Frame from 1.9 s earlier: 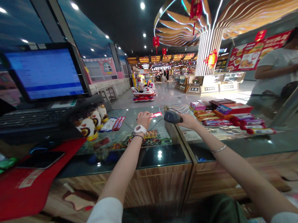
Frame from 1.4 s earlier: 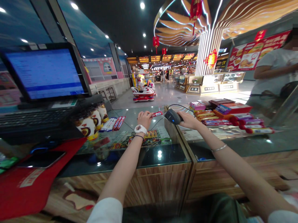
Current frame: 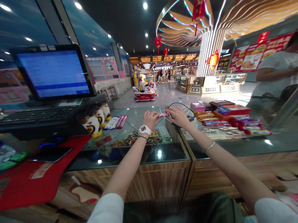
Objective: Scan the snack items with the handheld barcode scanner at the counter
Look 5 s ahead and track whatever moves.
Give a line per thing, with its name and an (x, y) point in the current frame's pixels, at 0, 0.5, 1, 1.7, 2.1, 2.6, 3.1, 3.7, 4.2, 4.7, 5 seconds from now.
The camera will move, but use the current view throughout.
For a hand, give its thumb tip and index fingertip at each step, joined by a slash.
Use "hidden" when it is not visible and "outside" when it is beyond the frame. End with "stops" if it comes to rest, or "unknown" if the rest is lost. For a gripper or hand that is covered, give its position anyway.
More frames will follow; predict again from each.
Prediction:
red snack stick packet: (160, 115) (149, 117) (132, 121) (128, 124) (128, 124) (126, 121) stops
left hand: (158, 118)/(161, 114) (147, 120)/(149, 116) (130, 126)/(132, 123) (129, 127)/(128, 126) (121, 126)/(122, 125) (120, 127)/(122, 127) (120, 127)/(122, 125) (131, 128)/(131, 121) (155, 129)/(155, 120) (189, 131)/(191, 122) (204, 129)/(205, 121)
right hand: (169, 117)/(164, 112) (155, 117)/(151, 116) (140, 118)/(136, 115) (132, 131)/(129, 125) (129, 132)/(126, 126) (126, 134)/(124, 129) (126, 134)/(124, 127) (135, 133)/(132, 123) (159, 131)/(156, 118) (195, 129)/(193, 116) (211, 129)/(210, 117)

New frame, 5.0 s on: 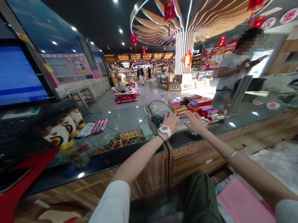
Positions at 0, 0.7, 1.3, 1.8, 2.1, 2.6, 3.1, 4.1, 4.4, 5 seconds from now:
red snack stick packet: hidden (192, 115) (190, 116) (187, 112) (172, 110) (144, 111) (138, 114) (135, 117) stops
left hand: (179, 123)/(180, 116) (189, 119)/(190, 112) (186, 119)/(187, 116) (181, 116)/(183, 113) (167, 114)/(169, 110) (139, 114)/(142, 111) (135, 116)/(137, 114) (137, 118)/(139, 115) (137, 118)/(139, 116) (134, 119)/(136, 117)
right hand: (186, 123)/(184, 112) (194, 118)/(194, 110) (195, 118)/(192, 115) (192, 114)/(190, 113) (177, 111)/(175, 111) (148, 112)/(147, 112) (146, 117)/(142, 113) (145, 117)/(142, 114) (145, 117)/(142, 114) (169, 117)/(160, 112)

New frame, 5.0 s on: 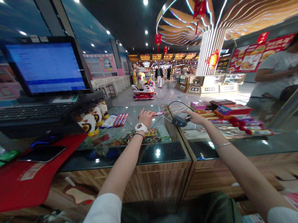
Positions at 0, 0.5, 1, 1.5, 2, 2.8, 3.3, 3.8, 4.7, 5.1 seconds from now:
dark handheld barcode scanner: (181, 121) (179, 120) (174, 116) (173, 116) (173, 118) (184, 121) stops
red snack stick packet: (155, 115) (155, 114) (153, 113) (151, 113) (152, 114) (155, 114) (155, 114) (152, 115) (120, 118) (119, 120)
left hand: (153, 116)/(156, 114) (153, 116)/(155, 114) (152, 115)/(154, 114) (150, 116)/(152, 114) (151, 116)/(153, 114) (153, 116)/(155, 115) (154, 116)/(156, 115) (151, 118)/(153, 117) (117, 122)/(120, 120) (117, 123)/(118, 123)
right hand: (190, 119)/(180, 112) (184, 123)/(177, 117) (176, 122)/(174, 116) (176, 123)/(173, 115) (178, 124)/(173, 117) (189, 122)/(180, 120) (183, 116)/(175, 111) (155, 117)/(152, 117) (127, 124)/(122, 118) (123, 125)/(121, 119)

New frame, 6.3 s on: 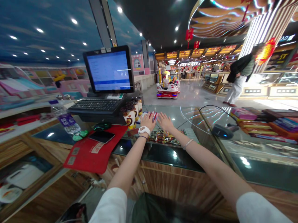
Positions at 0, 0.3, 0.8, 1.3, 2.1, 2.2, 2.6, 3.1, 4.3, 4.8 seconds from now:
red snack stick packet: hidden hidden hidden (261, 131) (261, 131) (264, 133) (265, 130) (239, 119) (197, 114) (194, 113)
left hand: (155, 120)/(154, 113) (165, 121)/(165, 112) (212, 130)/(214, 121) (256, 139)/(261, 131) (265, 134)/(265, 132) (264, 133)/(265, 133) (263, 129)/(268, 128) (242, 122)/(244, 119) (198, 116)/(201, 113) (194, 115)/(196, 113)
right hand: (158, 119)/(158, 114) (172, 118)/(171, 110) (222, 129)/(221, 116) (271, 141)/(271, 128) (275, 138)/(271, 126) (275, 137)/(270, 129) (276, 134)/(272, 131) (250, 123)/(245, 119) (206, 115)/(203, 113) (226, 116)/(215, 109)

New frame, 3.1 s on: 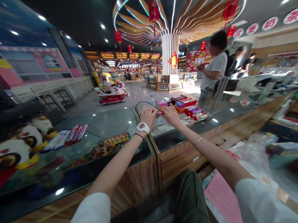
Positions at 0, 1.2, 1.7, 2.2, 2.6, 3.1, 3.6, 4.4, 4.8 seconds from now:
dark handheld barcode scanner: (148, 123) (148, 123) (148, 123) (150, 123) (148, 123) (142, 112) (137, 123) stops
red snack stick packet: (159, 113) (130, 118) (127, 118) (125, 118) (125, 119) (123, 118) (120, 119) stops
left hand: (157, 115)/(158, 112) (127, 121)/(129, 117) (123, 121)/(126, 117) (121, 122)/(123, 119) (120, 122)/(123, 119) (119, 122)/(121, 119) (116, 123)/(118, 121) stops
right hand: (161, 114)/(159, 112) (133, 117)/(131, 116) (149, 113)/(141, 109) (159, 122)/(148, 120) (155, 123)/(146, 119) (146, 118)/(143, 112) (145, 127)/(141, 122) stops

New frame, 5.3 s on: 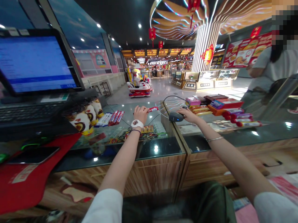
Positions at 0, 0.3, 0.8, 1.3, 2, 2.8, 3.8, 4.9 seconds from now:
red snack stick packet: (150, 110) (150, 110) (151, 110) (140, 114) (118, 113) (116, 117) (117, 119) (118, 117)
left hand: (147, 112)/(150, 111) (148, 112)/(150, 111) (148, 113)/(150, 110) (139, 116)/(142, 114) (117, 119)/(119, 114) (119, 120)/(119, 122) (114, 120)/(115, 117) (172, 121)/(173, 113)
right hand: (184, 118)/(174, 113) (182, 119)/(174, 115) (180, 115)/(171, 108) (145, 117)/(142, 113) (129, 113)/(124, 108) (123, 126)/(117, 119) unknown

